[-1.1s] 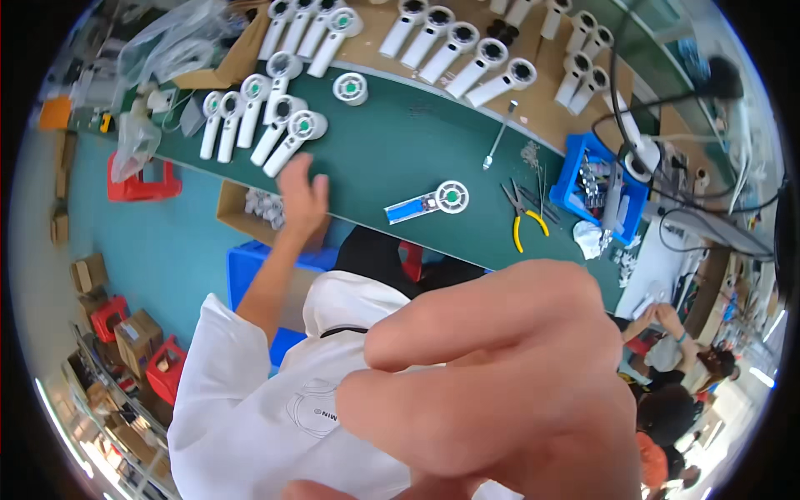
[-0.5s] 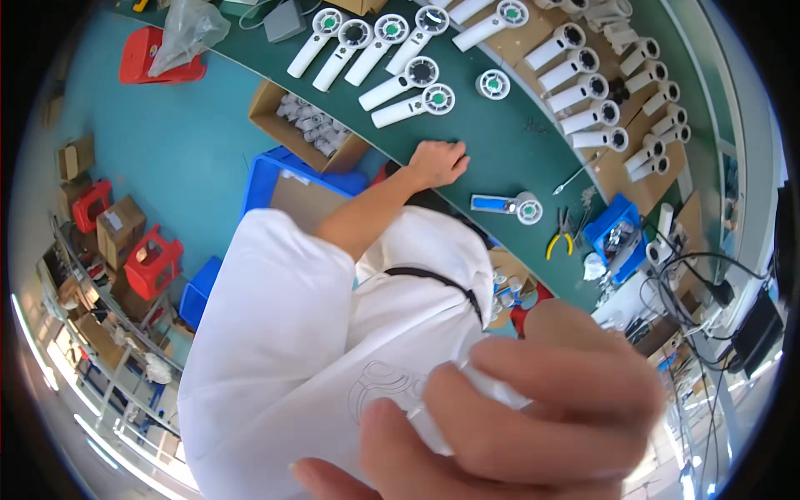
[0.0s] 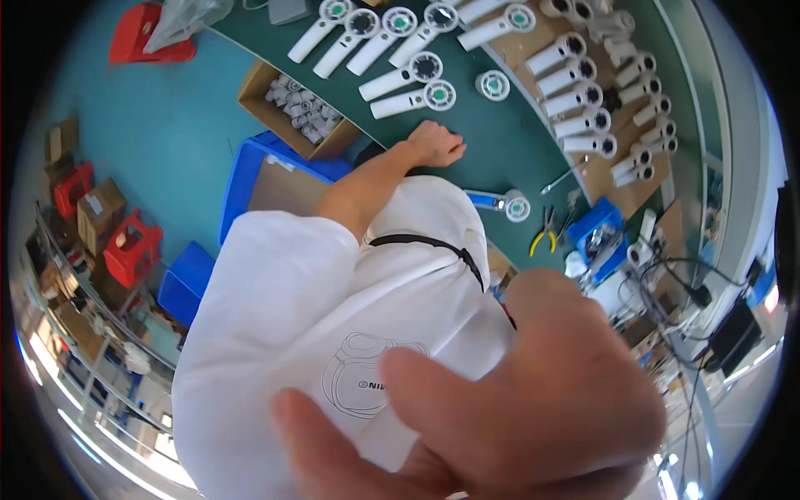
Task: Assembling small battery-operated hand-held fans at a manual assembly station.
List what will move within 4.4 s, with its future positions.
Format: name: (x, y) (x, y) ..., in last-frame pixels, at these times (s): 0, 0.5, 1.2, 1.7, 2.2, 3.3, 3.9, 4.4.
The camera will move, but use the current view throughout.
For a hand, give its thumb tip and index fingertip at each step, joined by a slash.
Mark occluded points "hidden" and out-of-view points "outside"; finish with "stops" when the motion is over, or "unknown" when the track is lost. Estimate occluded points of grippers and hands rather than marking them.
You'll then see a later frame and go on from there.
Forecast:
pair of white hand-held fans: (408, 89) (408, 89) (408, 89) (418, 85) (398, 78) (413, 93) outside outside
left hand: (464, 149)/(451, 151) (470, 142)/(455, 144) (467, 137)/(451, 144) (404, 108)/(397, 91) (374, 106)/(374, 79) (408, 124)/(401, 103) outside outside
right hand: (573, 414)/outside (690, 449)/(677, 472) (497, 209)/(488, 206) (511, 228)/(500, 224) (504, 220)/(492, 215) (516, 227)/(503, 223) (513, 231)/(499, 228) (510, 233)/(498, 230)

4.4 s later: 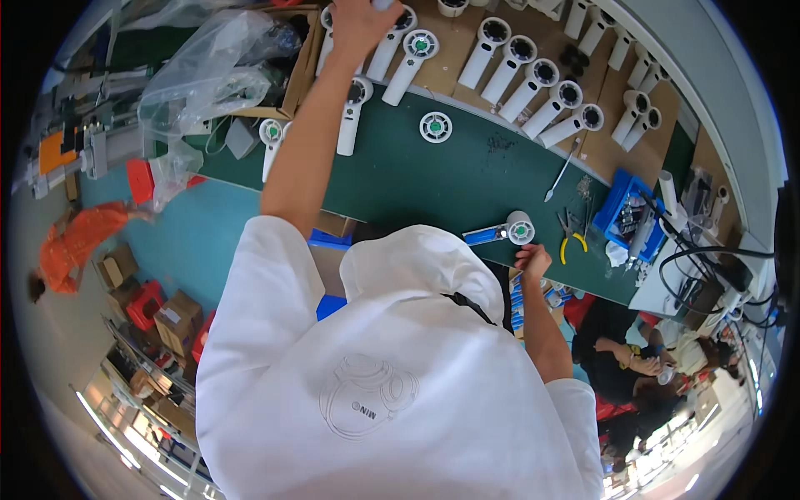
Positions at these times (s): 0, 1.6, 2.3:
pair of white hand-held fans: (380, 4) (364, 163) (364, 163)
left hand: (402, 14)/outside (362, 288)/(361, 285) (441, 231)/(428, 230)
right hand: (537, 246)/(524, 246) (531, 229)/(518, 226) (526, 312)/(522, 306)

